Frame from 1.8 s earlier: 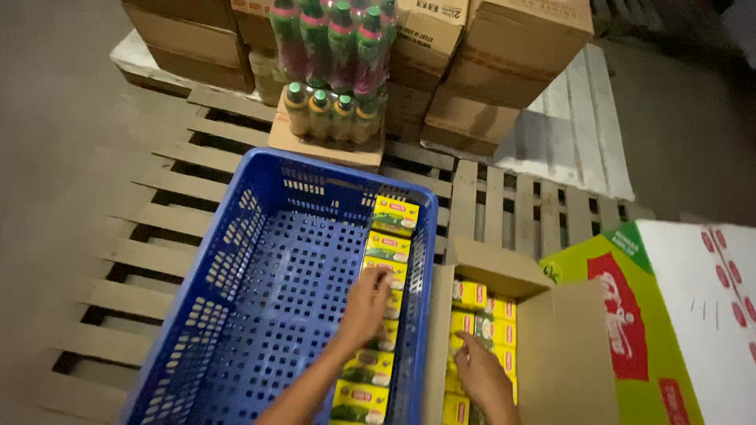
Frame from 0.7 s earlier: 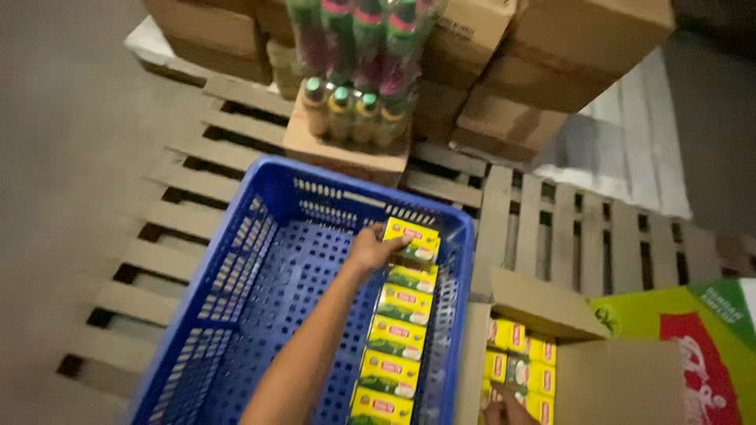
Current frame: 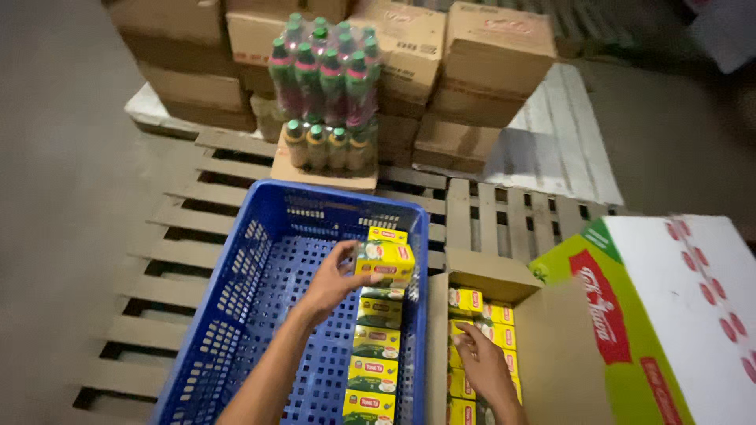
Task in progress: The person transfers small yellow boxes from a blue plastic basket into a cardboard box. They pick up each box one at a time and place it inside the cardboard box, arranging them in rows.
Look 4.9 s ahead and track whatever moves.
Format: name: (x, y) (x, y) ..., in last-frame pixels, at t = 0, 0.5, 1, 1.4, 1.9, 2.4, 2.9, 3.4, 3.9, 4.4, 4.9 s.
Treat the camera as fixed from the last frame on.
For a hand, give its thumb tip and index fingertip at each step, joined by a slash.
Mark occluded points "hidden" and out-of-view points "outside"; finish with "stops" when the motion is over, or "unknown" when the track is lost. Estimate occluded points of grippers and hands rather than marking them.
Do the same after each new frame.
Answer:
small yellow tea box: (385, 262) (437, 354) (479, 394) (508, 347) (503, 304) stops
left hand: (377, 278)/(364, 248) (420, 371)/(425, 324) (446, 405)/(453, 359) (451, 395)/(452, 382) (451, 390)/(449, 376) (449, 389)/(445, 382) (449, 391)/(447, 379) (454, 418)/(457, 397) outside (343, 372)/(343, 357) (381, 336)/(349, 323)
right hand: (459, 341)/(455, 329) (455, 383)/(461, 334) (489, 416)/(485, 367) (521, 372)/(511, 338) (508, 320)/(498, 299) (500, 323)/(492, 306) (501, 344)/(496, 300) (474, 353)/(471, 330) (444, 372)/(443, 353) (442, 373)/(445, 357) (444, 378)/(446, 377)

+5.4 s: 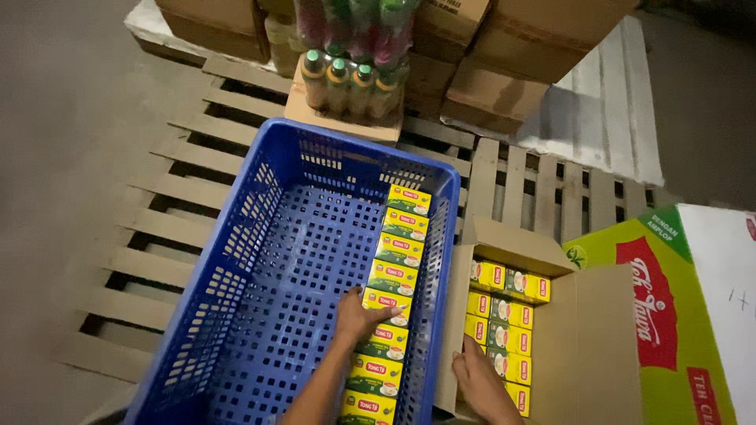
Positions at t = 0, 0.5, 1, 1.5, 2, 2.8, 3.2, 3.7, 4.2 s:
small yellow tea box: (386, 307) (384, 308) (378, 305) (371, 303) (356, 298) (359, 322) (398, 347) (487, 358) (489, 326)
left hand: (397, 313)/(373, 300) (388, 310)/(368, 283) (375, 306)/(374, 281) (366, 302)/(368, 274) (351, 297)/(343, 274) (345, 345)/(342, 302) (378, 380)/(379, 322) (444, 382)/(446, 331) (463, 398)/(466, 379)
right hand: (455, 357)/(456, 355) (455, 351)/(456, 347) (457, 349)/(460, 348) (460, 351)/(463, 351) (455, 354)/(455, 347) (458, 357)/(459, 334) (446, 375)/(456, 333) (483, 378)/(502, 338) (486, 347)/(497, 310)

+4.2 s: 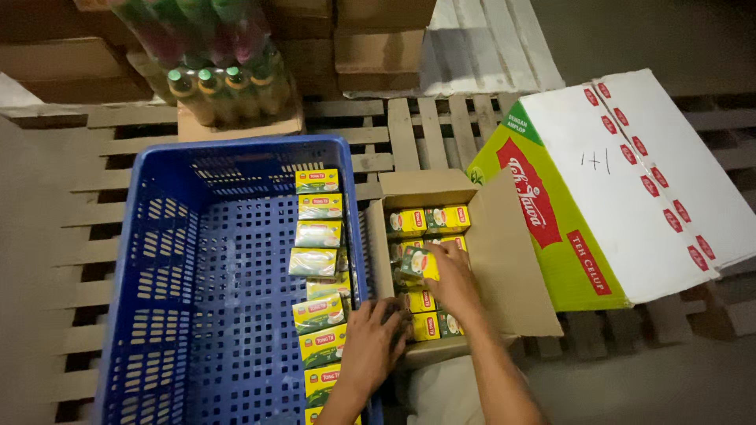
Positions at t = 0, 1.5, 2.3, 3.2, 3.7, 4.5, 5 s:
small yellow tea box: (423, 263) (412, 243) (418, 240) (413, 245) stops
small yellow tea box: (319, 313) (319, 313) (319, 313) (319, 313) (317, 314) (289, 303) (276, 335)
left hand: (407, 331)/(405, 315) (404, 332)/(408, 317) (410, 344)/(412, 332) (285, 310)/(281, 306) (325, 313)/(309, 310) (287, 300)/(275, 302) (289, 355)/(255, 311)
right hand: (425, 282)/(425, 246) (400, 268)/(412, 222) (408, 247)/(410, 213) (370, 300)/(385, 269) (372, 300)/(379, 282) (367, 301)/(376, 288) (376, 325)/(377, 296)

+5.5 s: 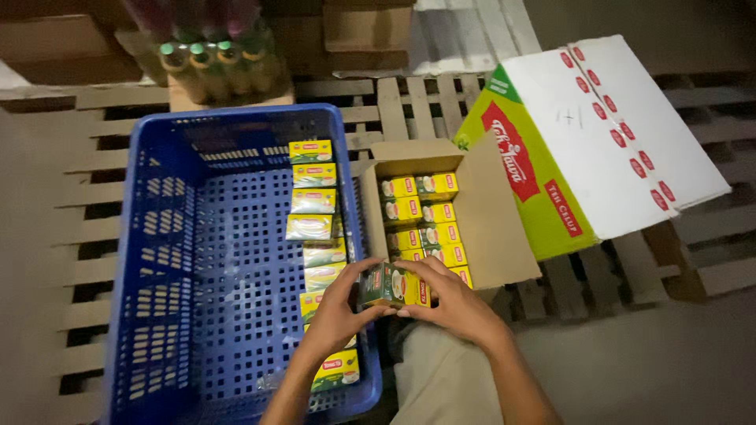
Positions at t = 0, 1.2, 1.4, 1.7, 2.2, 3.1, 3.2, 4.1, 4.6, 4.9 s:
small yellow tea box: (396, 287) (438, 205) stops
small yellow tea box: (317, 306) (317, 306) (317, 306) (317, 306) (317, 306) (317, 306) (325, 306) (287, 295) (321, 256) (366, 267)
left hand: (392, 308)/(382, 262) (402, 312)/(404, 294) (403, 310)/(407, 292) (401, 316)/(405, 292) (403, 311)/(408, 295) (319, 311)/(311, 290) (313, 302)/(291, 295) (290, 291)/(267, 295) (322, 285)/(293, 249) (363, 292)/(342, 246)
right hand: (400, 311)/(393, 266) (447, 222)/(434, 190) (440, 220)/(430, 186) (442, 221)/(426, 185) (451, 227)/(427, 189) (400, 281)/(396, 277) (400, 283)/(398, 277) (403, 283)/(404, 281) (396, 249)/(388, 241) (381, 287)/(385, 236)

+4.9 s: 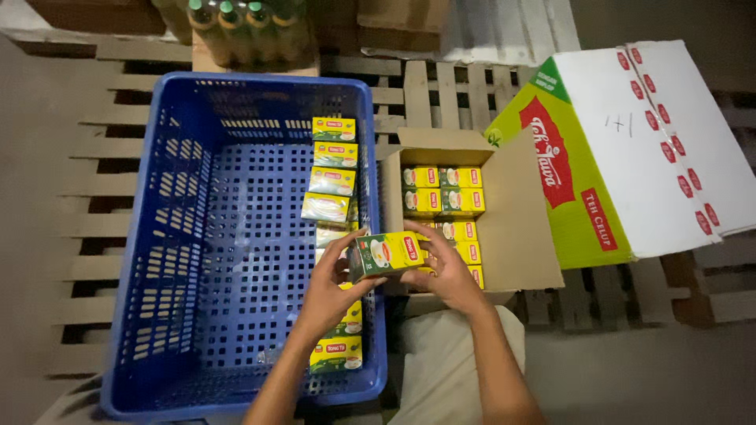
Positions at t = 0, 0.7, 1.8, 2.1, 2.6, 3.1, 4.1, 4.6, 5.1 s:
small yellow tea box: (386, 254) (432, 233) (421, 226) stops
small yellow tea box: (344, 319) (344, 319) (344, 319) (344, 319) (344, 319) (344, 319) (339, 314) (333, 309) (307, 281)
left hand: (380, 280)/(364, 230) (412, 289)/(414, 274) (412, 288)/(414, 277) (412, 287)/(415, 276) (411, 289)/(415, 276) (410, 294)/(419, 274) (340, 321)/(312, 302) (329, 321)/(315, 294) (307, 301)/(284, 270)
right hand: (399, 277)/(408, 225) (438, 250)/(444, 217) (426, 240)/(422, 216) (422, 243)/(434, 198) (424, 243)/(420, 200) (415, 251)/(409, 225) (394, 297)/(393, 273) (393, 299)/(392, 271) (399, 289)/(396, 268)

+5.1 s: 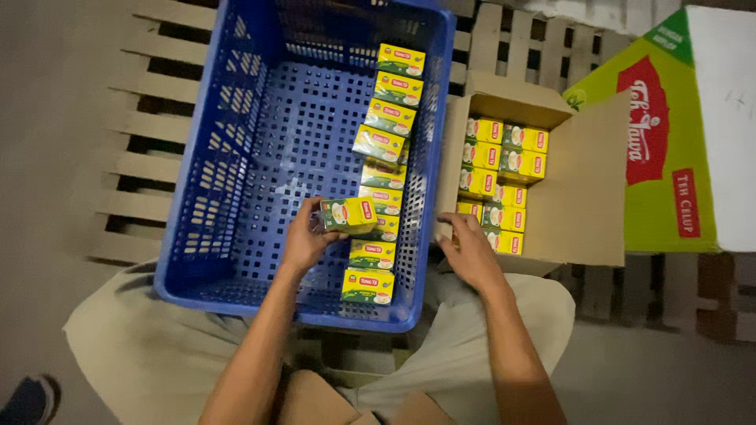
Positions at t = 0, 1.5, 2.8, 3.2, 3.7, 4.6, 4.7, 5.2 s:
small yellow tea box: (347, 215) (521, 192) (507, 195) (512, 192) (523, 188) (513, 192) (514, 193) (520, 188)
left hand: (346, 234)/(327, 200) (449, 257)/(462, 232) (434, 261)/(459, 234) (433, 261)/(458, 234) (433, 261)/(461, 230) (432, 260)/(459, 232) (432, 260)/(459, 232) (437, 257)/(458, 230)
right hand: (440, 239)/(440, 219) (528, 209)/(525, 177) (497, 210)/(504, 205) (477, 215)/(494, 208) (473, 203)/(485, 182) (487, 212)/(498, 166) (492, 208)/(502, 166) (505, 215)/(515, 183)

